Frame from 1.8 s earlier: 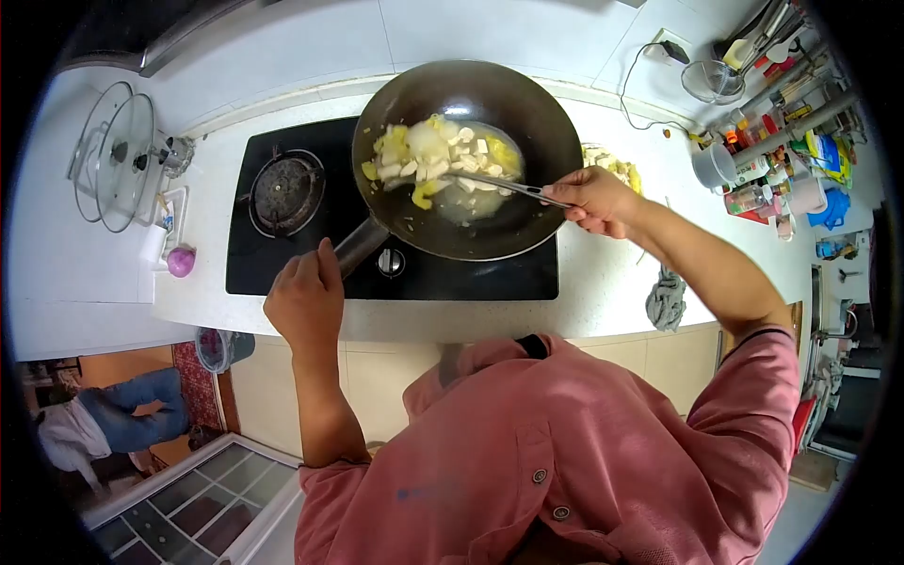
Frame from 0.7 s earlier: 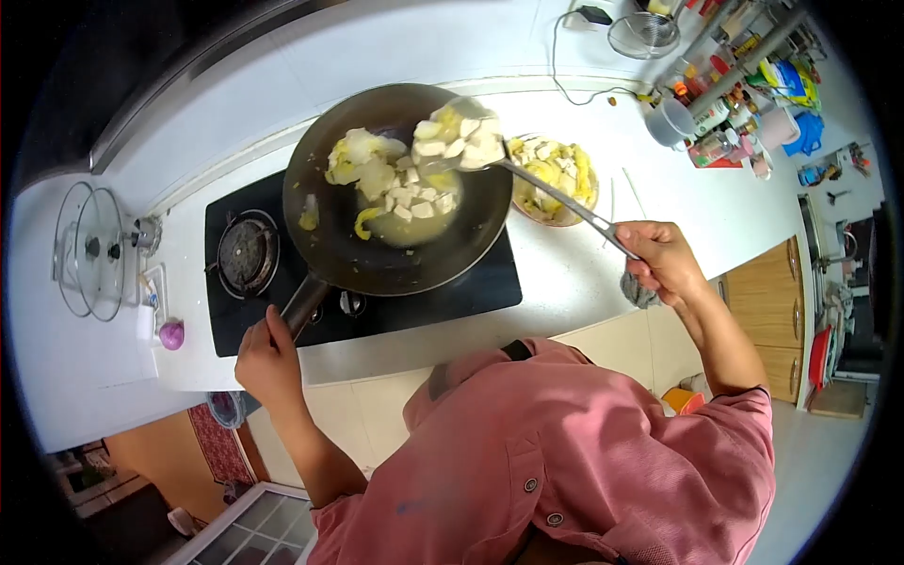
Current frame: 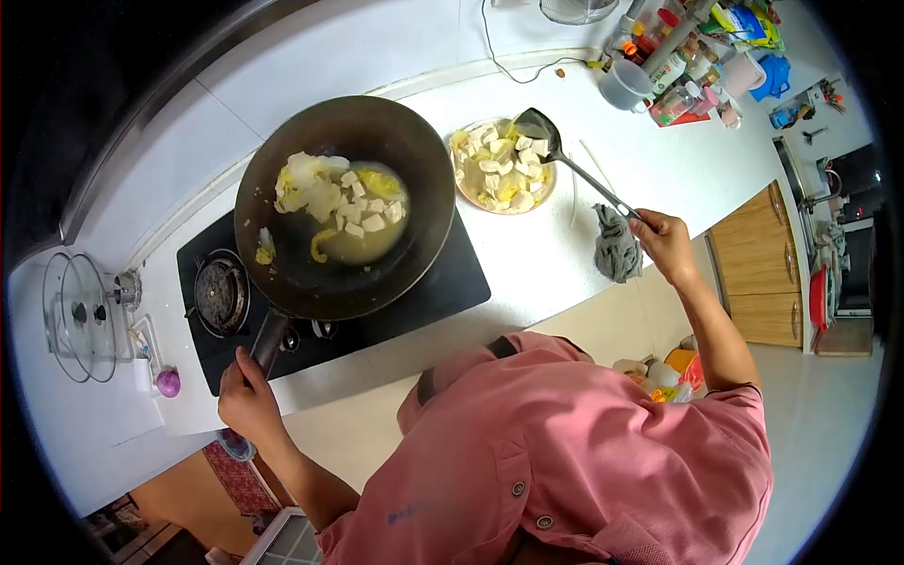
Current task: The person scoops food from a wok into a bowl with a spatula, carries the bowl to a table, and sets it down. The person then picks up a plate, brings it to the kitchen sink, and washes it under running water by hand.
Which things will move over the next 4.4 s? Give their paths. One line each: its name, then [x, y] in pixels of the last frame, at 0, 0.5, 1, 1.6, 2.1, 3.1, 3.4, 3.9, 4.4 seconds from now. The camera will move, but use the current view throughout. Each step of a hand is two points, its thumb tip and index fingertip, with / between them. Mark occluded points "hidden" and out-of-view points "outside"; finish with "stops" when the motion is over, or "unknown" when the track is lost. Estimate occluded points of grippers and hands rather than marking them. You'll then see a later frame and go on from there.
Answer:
dark wok with long handle: [345, 209] [345, 209] [345, 209] [340, 212] [319, 230] [329, 216] stops
metal spatula: [583, 174] [587, 158] [609, 162] [548, 129] [344, 140] [336, 196] [365, 199] [419, 231] [424, 244]
left hand: [239, 350]/[245, 367] [239, 350]/[247, 368] [240, 350]/[246, 366] [239, 351]/[244, 365] [238, 352]/[247, 373] [238, 351]/[244, 367] [236, 350]/[242, 366] [224, 337]/[229, 352] [226, 337]/[229, 351]
right hand: [632, 222]/[628, 218] [644, 219]/[648, 206] [660, 220]/[664, 209] [627, 199]/[619, 194] [416, 133]/[415, 129] [392, 193]/[401, 208] [435, 200]/[439, 214] [488, 254]/[487, 268] [498, 275]/[493, 286]

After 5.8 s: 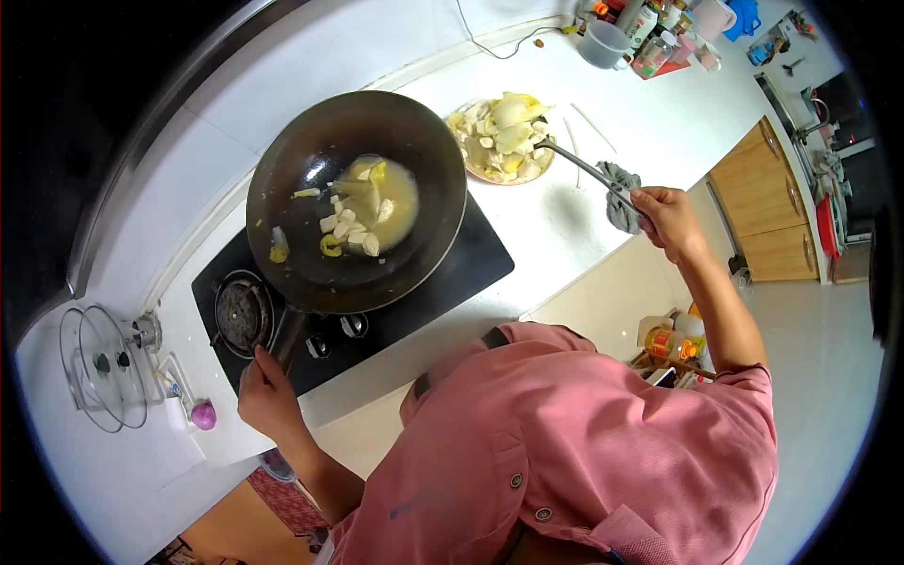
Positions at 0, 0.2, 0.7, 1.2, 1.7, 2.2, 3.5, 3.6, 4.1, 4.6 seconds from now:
dark wok with long handle: [356, 202] [356, 202] [358, 203] [356, 203] [357, 203] [355, 203] [327, 223] stops
metal spatula: [576, 161] [581, 157] [583, 145] [604, 129] [623, 126] [518, 115] [391, 82] [427, 97] [346, 235] [385, 229]
right hand: [634, 192]/[628, 201] [639, 184]/[634, 194] [648, 156]/[640, 163] [666, 124]/[663, 133] [693, 143]/[684, 147] [629, 146]/[617, 150] [439, 23]/[454, 17] [484, 26]/[506, 29] [406, 197]/[428, 208] [465, 190]/[492, 174]

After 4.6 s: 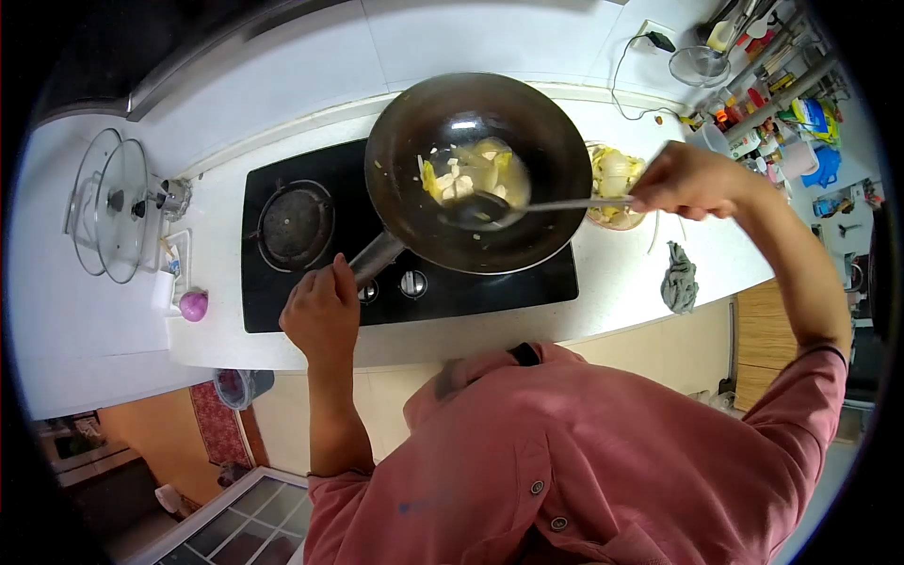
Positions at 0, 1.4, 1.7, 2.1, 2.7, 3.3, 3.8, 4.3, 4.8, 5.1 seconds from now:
dark wok with long handle: [477, 174] [488, 172] [493, 171] [494, 173] [494, 174] [496, 174] [495, 173] [493, 174] [488, 174] [482, 175]
metal spatula: [544, 206] [527, 189] [584, 204] [670, 216] [673, 228] [686, 218] [689, 243] [675, 202] [542, 101] [503, 141]
right hand: [635, 209]/[646, 208] [579, 239]/[576, 241] [641, 274]/[631, 272] [699, 283]/[693, 281] [690, 280]/[686, 280] [695, 278]/[692, 276] [695, 301]/[690, 300] [700, 283]/[692, 273] [604, 128]/[594, 116] [547, 137]/[540, 140]

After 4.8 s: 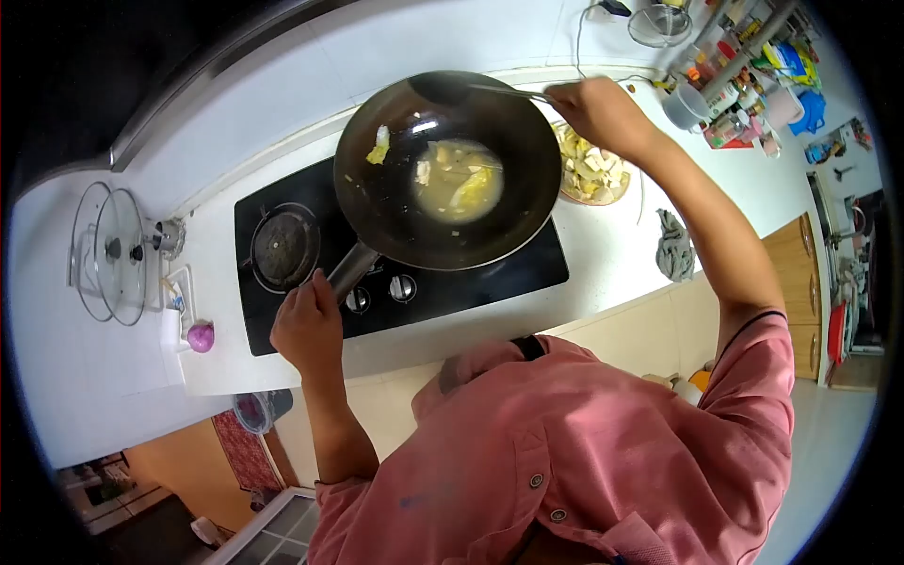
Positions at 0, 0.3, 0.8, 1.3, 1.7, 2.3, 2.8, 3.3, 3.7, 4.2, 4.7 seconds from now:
metal spatula: [490, 89] [451, 135] [439, 126] [428, 139] [471, 137] [535, 127] [512, 125] [506, 152] [491, 162] [533, 162] [526, 213]
right hand: [557, 104]/[546, 94] [489, 124]/[485, 128] [491, 96]/[476, 93] [483, 89]/[459, 89] [529, 97]/[522, 95] [609, 128]/[602, 119] [592, 142]/[578, 130] [585, 159]/[568, 147] [570, 173]/[563, 166] [632, 172]/[616, 160] [625, 230]/[592, 208]

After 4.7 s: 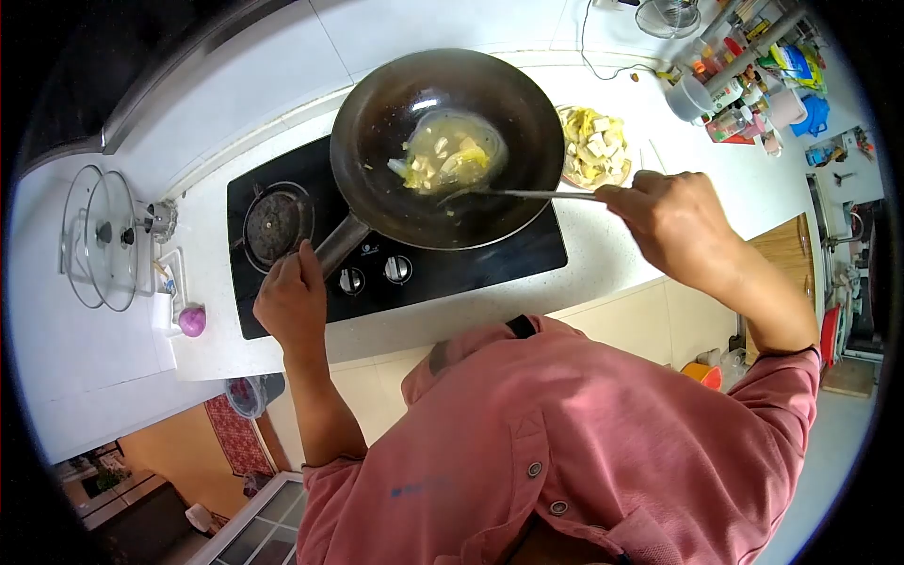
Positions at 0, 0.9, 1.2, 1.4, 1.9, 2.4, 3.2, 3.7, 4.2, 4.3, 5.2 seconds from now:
metal spatula: [530, 194] [482, 134] [480, 129] [463, 150] [483, 197] stops
bowl of tofu and cabbage: [595, 148] [595, 148] [595, 148] [595, 148] [595, 148] [595, 148] [600, 144] [598, 143] [605, 154] [610, 160] [583, 293]
left hand: [305, 246]/[302, 271] [294, 228]/[289, 258] [295, 230]/[288, 261] [294, 229]/[292, 255] [437, 308]/[446, 294] [556, 284]/[559, 279] [571, 177]/[555, 161] [570, 170]/[551, 147] [579, 186]/[558, 160] [582, 193]/[561, 165] [535, 337]/[521, 296]
right hand: [633, 215]/[600, 191] [560, 133]/[532, 120] [539, 156]/[516, 137] [507, 211]/[509, 184] [559, 244]/[568, 221] [675, 257]/[684, 233] [637, 129]/[621, 129] [628, 133]/[609, 128] [634, 142]/[615, 136] [638, 148]/[619, 142] [628, 263]/[607, 250]

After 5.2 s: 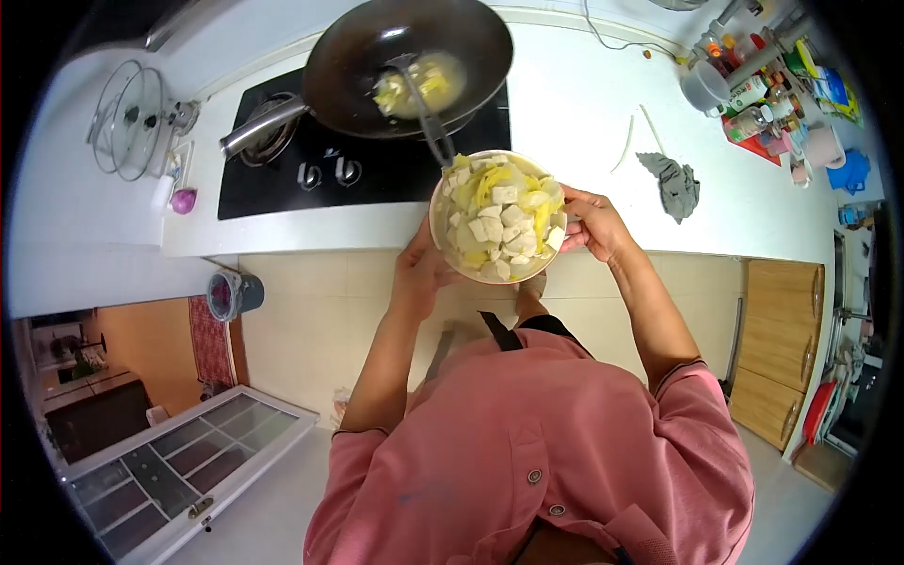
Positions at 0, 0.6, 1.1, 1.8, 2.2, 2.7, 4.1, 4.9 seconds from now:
bowl of tofu and cabbage: [499, 218] [340, 294] [230, 300] [156, 343] [136, 356] [119, 359] [90, 331] [79, 321]
left hand: [440, 254]/[437, 211] [312, 337]/[303, 299] [228, 348]/[218, 321] [160, 373]/[156, 361] [142, 381]/[139, 371] [124, 380]/[123, 372] [94, 346]/[94, 342] [80, 330]/[81, 328]
right hand: [568, 207]/[551, 192] [399, 255]/[390, 241] [254, 254]/[252, 247] [159, 309]/[163, 306] [133, 330]/[137, 328] [116, 337]/[119, 338] [88, 317]/[90, 318] [79, 309]/[81, 310]

